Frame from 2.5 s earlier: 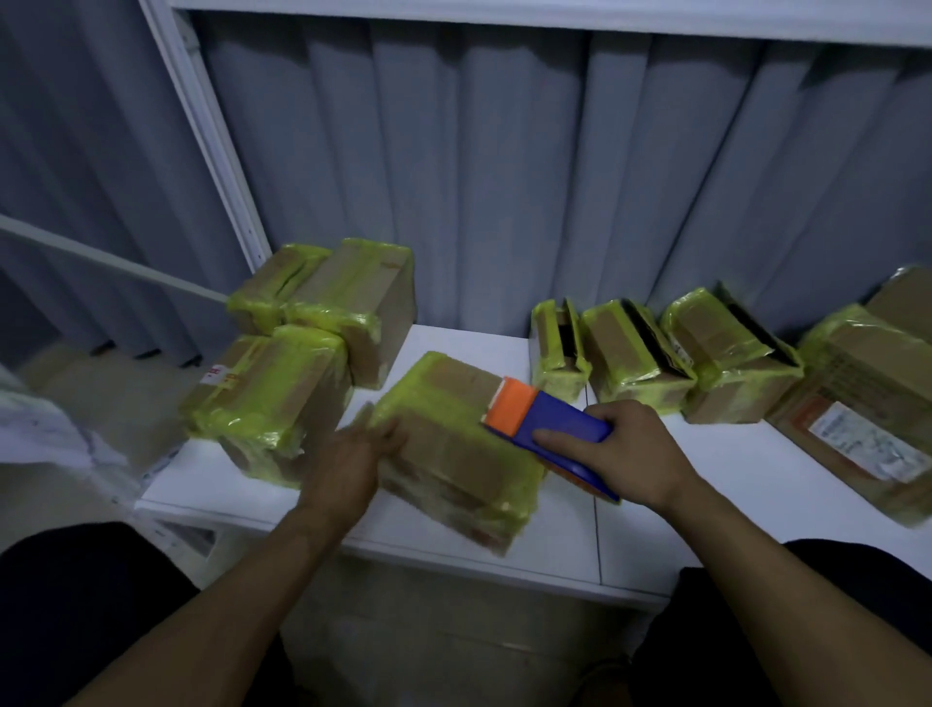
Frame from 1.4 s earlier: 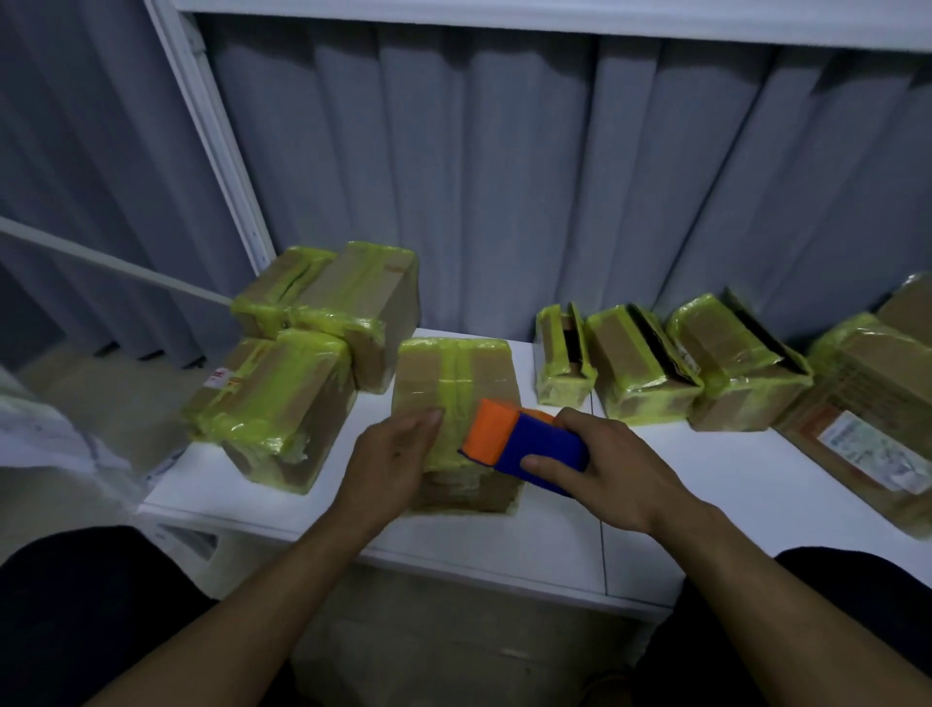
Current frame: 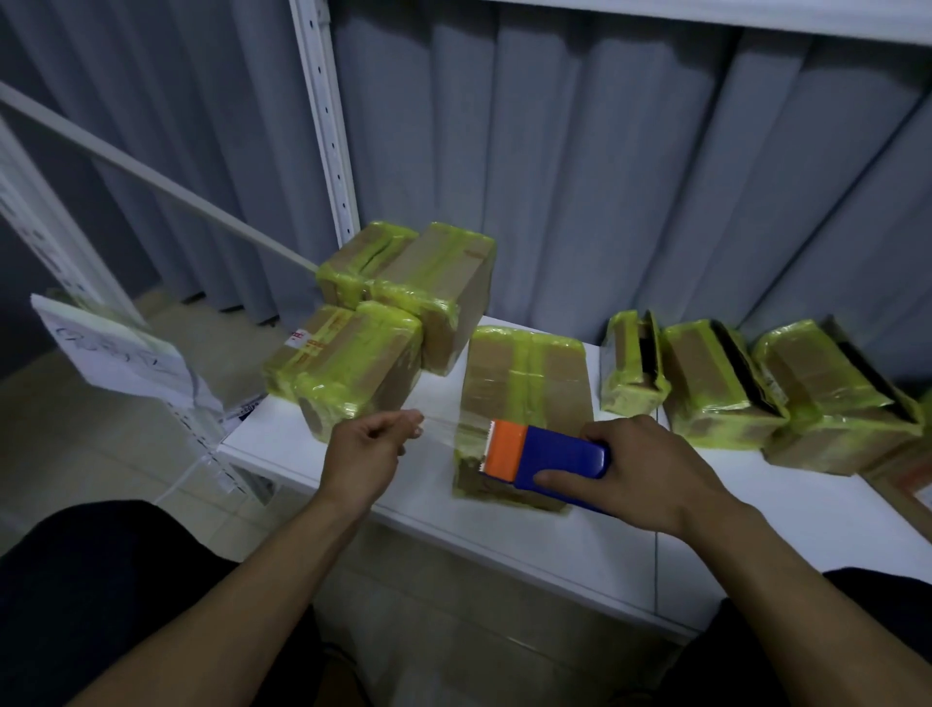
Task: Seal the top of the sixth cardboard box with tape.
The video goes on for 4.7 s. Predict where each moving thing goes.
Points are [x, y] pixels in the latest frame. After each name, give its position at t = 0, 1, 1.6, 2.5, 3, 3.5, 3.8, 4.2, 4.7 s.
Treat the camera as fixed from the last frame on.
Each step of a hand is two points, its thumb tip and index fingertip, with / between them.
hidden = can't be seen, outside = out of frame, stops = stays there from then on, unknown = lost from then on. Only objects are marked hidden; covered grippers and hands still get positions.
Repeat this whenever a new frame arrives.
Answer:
blue and orange tape dispenser: [548, 461] [526, 448] [528, 448] [536, 455] [566, 463] [567, 467] [565, 470] [595, 472] [595, 475]
left hand: [415, 411]/[419, 412] [437, 439]/[444, 447] [456, 437]/[466, 430] [479, 453]/[479, 437] [480, 459]/[479, 439] [505, 460]/[505, 438] [510, 456]/[500, 448] [501, 447]/[494, 441] [492, 472]/[518, 447]
right hand: [541, 476]/[580, 469] [497, 458]/[554, 436] [497, 458]/[558, 439] [504, 465]/[562, 447] [539, 480]/[593, 453] [540, 479]/[593, 455] [541, 481]/[587, 452] [572, 485]/[625, 465] [570, 485]/[628, 469]

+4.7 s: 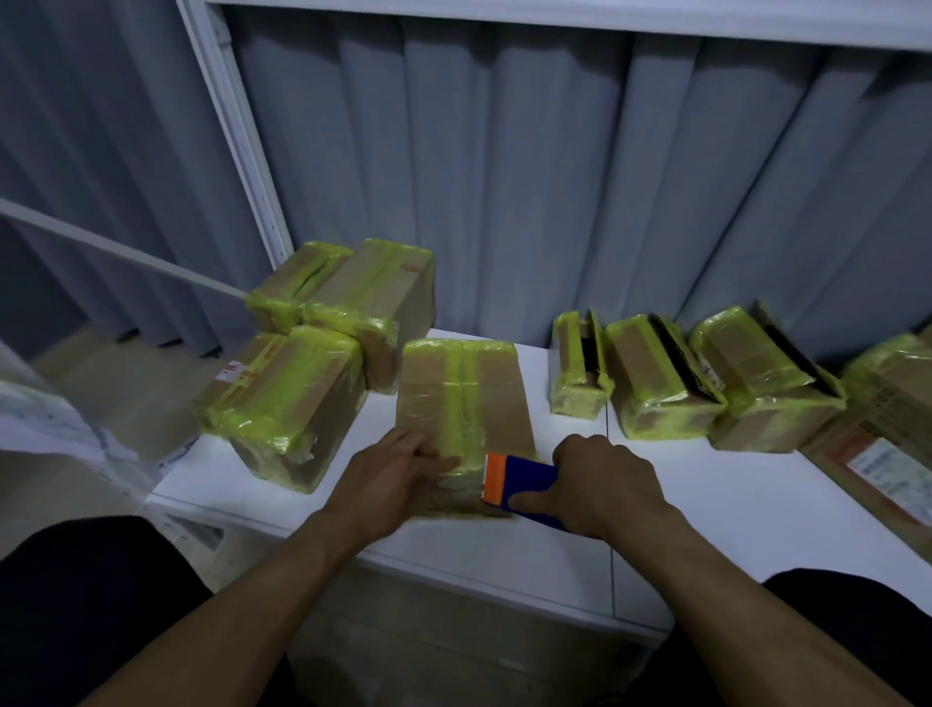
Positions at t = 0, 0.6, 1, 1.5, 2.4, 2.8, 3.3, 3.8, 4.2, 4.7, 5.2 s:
blue and orange tape dispenser: [532, 487] [529, 482] [557, 489] [557, 487] [563, 508] [555, 504] [598, 527] [616, 534] [611, 533] [550, 513] [541, 511]
medium cardboard box with yellow tape: [465, 420] [460, 418] [444, 422] stops
left hand: [433, 494]/[457, 465] [454, 486]/[463, 464] [436, 472]/[446, 462] [456, 485]/[470, 456] [458, 491]/[471, 468] [484, 509]/[487, 486] [483, 490]/[484, 487] [477, 488]/[481, 484] [478, 487]/[482, 483] [473, 487]/[480, 478] [470, 493]/[481, 483]
right hand: [506, 500]/[564, 476] [502, 499]/[555, 475] [532, 505]/[588, 481] [530, 503]/[583, 478] [543, 526]/[590, 498] [533, 516]/[576, 486] [578, 545]/[617, 535] [599, 550]/[631, 540] [592, 547]/[624, 530] [528, 524]/[566, 503] [513, 520]/[566, 512]

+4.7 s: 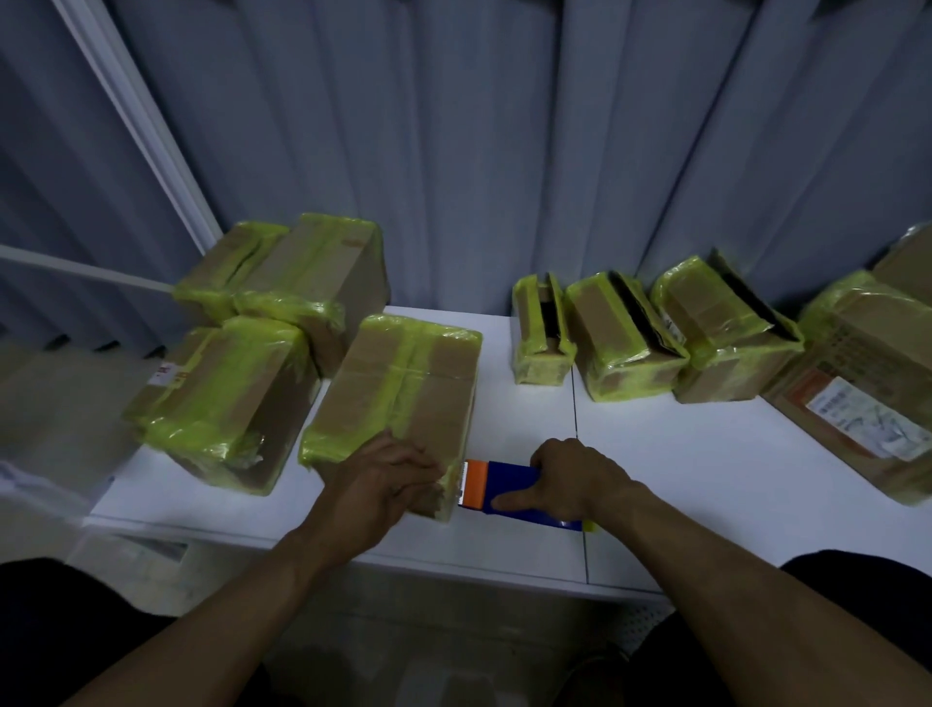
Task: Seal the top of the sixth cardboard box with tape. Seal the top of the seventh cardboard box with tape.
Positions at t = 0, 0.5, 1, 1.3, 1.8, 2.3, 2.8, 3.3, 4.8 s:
blue and orange tape dispenser: [515, 490] [505, 490] [504, 476] [524, 466] [535, 427] [520, 329] [531, 313] [620, 312] [486, 407]
medium cardboard box with yellow tape: [396, 408] [398, 408] [399, 407] [398, 401] [403, 408] [421, 344] [412, 303] stops
small narrow cardboard box with yellow tape: [542, 329] [542, 329] [542, 329] [542, 329] [542, 329] [542, 329] [542, 329] [541, 328] [478, 494]
left hand: [428, 477]/[438, 464] [427, 482]/[440, 469] [429, 485]/[440, 468] [458, 486]/[447, 435] [404, 481]/[414, 438] [421, 377]/[425, 369] [409, 340]/[419, 304] [546, 333]/[544, 322] [436, 482]/[434, 461]
right hand: [492, 505]/[533, 477] [476, 503]/[531, 488] [481, 479]/[526, 460] [498, 469]/[558, 465] [506, 422]/[555, 440] [499, 315]/[534, 347] [515, 298]/[547, 337] [604, 299]/[632, 338] [469, 390]/[505, 422]

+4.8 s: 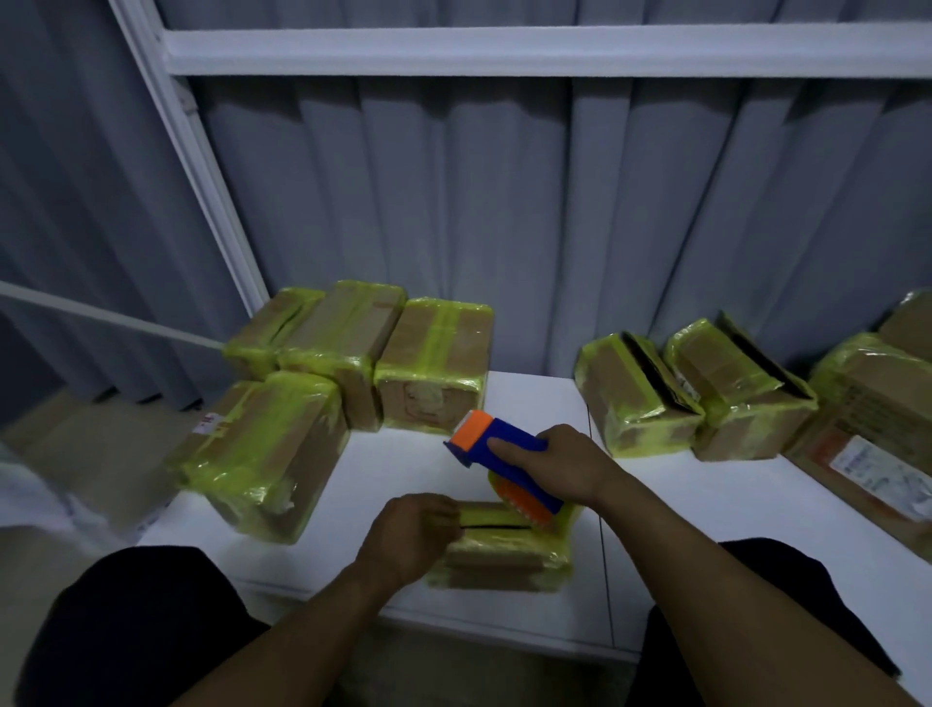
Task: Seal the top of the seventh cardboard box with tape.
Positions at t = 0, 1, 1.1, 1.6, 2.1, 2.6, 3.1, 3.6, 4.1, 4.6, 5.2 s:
blue and orange tape dispenser: [508, 456] [534, 521] [540, 516] [519, 527] [524, 536] [528, 537] [527, 528] [492, 516] [485, 521] stops
small narrow cardboard box with yellow tape: [499, 547] [493, 561] [483, 565] [470, 568] [470, 568] [470, 568] [470, 568] [470, 568] [470, 568] [469, 562] [462, 562]
left hand: [459, 532]/[457, 511] [451, 580]/[450, 515] [450, 558]/[444, 500] [427, 495]/[444, 490] [452, 503]/[466, 505] [446, 501]/[458, 513] [382, 500]/[387, 515] [376, 525]/[386, 541] [396, 547]/[402, 564] [421, 552]/[407, 544] [449, 575]/[435, 511]
right hand: [492, 439]/[526, 471] [518, 501]/[548, 540] [527, 485]/[552, 531] [511, 493]/[529, 544] [522, 517]/[521, 540] [517, 511]/[535, 546] [507, 513]/[551, 537] [457, 512]/[506, 497] [451, 519]/[505, 508] [443, 523]/[498, 503] [464, 515]/[503, 515]

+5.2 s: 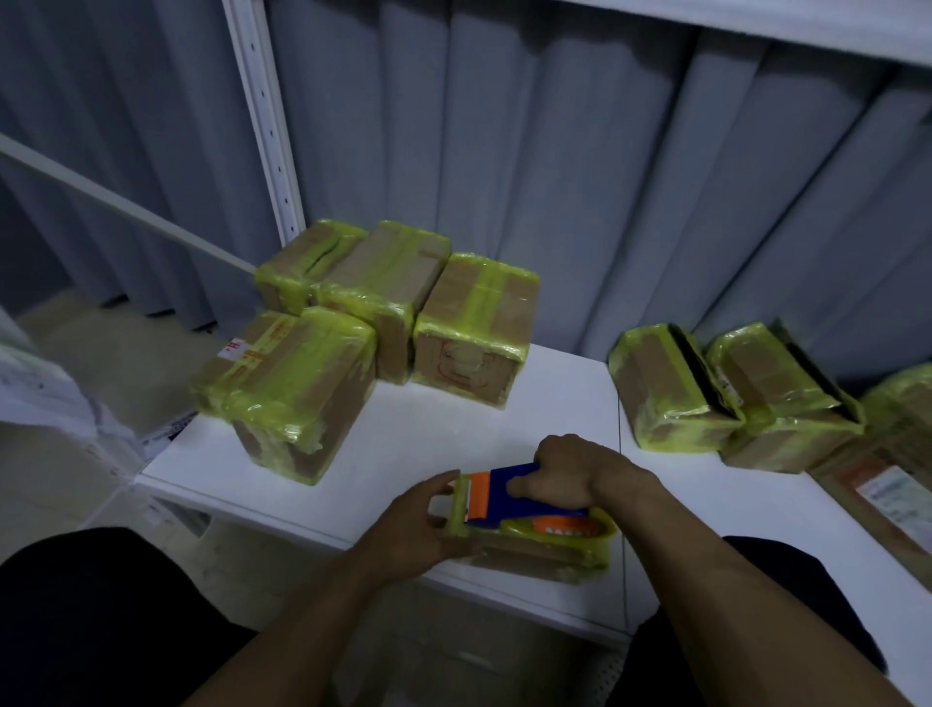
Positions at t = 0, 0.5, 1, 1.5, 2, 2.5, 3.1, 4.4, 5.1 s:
blue and orange tape dispenser: [524, 499] [529, 497] [568, 511] [513, 500] [550, 512] [502, 496] [541, 510] [561, 528] [520, 514]
small narrow cardboard box with yellow tape: [526, 538] [531, 539] [539, 548] [500, 533] [511, 540] [470, 519] [482, 524] [468, 511] [429, 495]
left hand: [484, 543]/[471, 476] [484, 547]/[486, 475] [488, 546]/[481, 469] [441, 538]/[451, 459] [451, 530]/[458, 470] [409, 513]/[429, 461] [443, 526]/[452, 474] [448, 535]/[430, 496] [455, 548]/[443, 473]
right hand: [507, 486]/[545, 491] [510, 485]/[549, 492] [553, 498]/[588, 506] [489, 486]/[533, 492] [528, 501]/[568, 508] [473, 486]/[519, 477] [517, 495]/[563, 499] [539, 517]/[587, 527] [499, 506]/[542, 520]

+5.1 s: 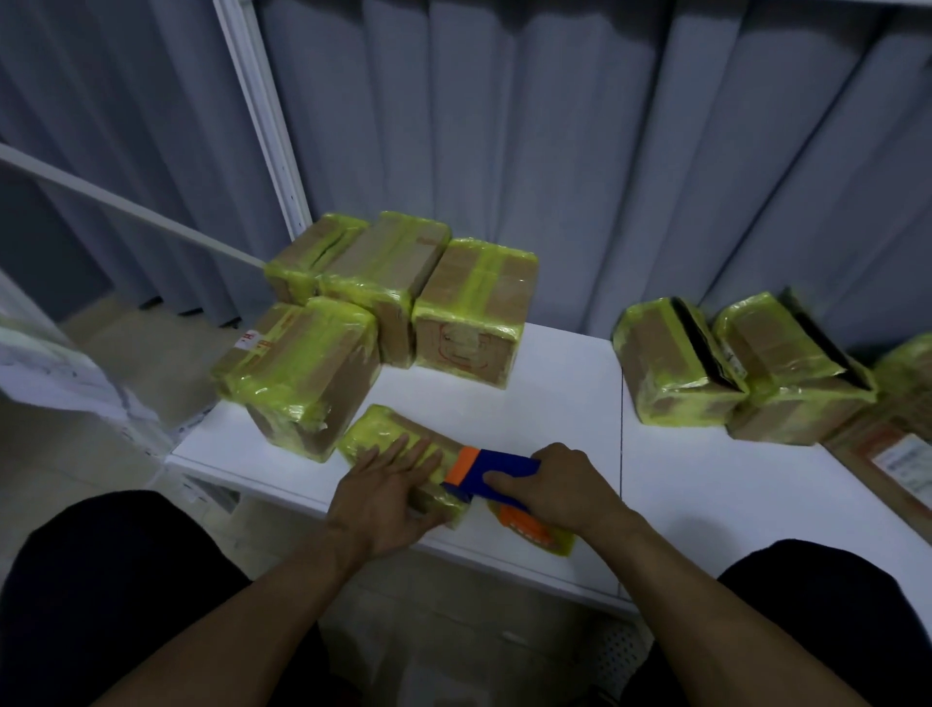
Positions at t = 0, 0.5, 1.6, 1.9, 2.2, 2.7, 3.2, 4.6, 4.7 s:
blue and orange tape dispenser: [504, 483] [527, 497] [569, 540] [554, 541] [529, 526] [522, 520] [560, 511] [491, 503] [496, 500]
small narrow cardboard box with yellow tape: [406, 461] [414, 462] [419, 459] [421, 459] [422, 459] [421, 456] [422, 454] [469, 433] [469, 433]
left hand: [448, 516]/[438, 447] [457, 525]/[442, 443] [461, 513]/[463, 452] [463, 515]/[467, 452] [467, 525]/[467, 454] [468, 511]/[466, 456] [477, 516]/[464, 455] [418, 469]/[427, 471] [413, 464]/[417, 463]
right hand: [483, 474]/[526, 488] [507, 487]/[549, 504] [546, 529]/[583, 557] [525, 526]/[565, 551] [500, 513]/[541, 531] [492, 513]/[537, 521] [533, 499]/[577, 522] [484, 512]/[505, 515] [486, 508]/[511, 516]

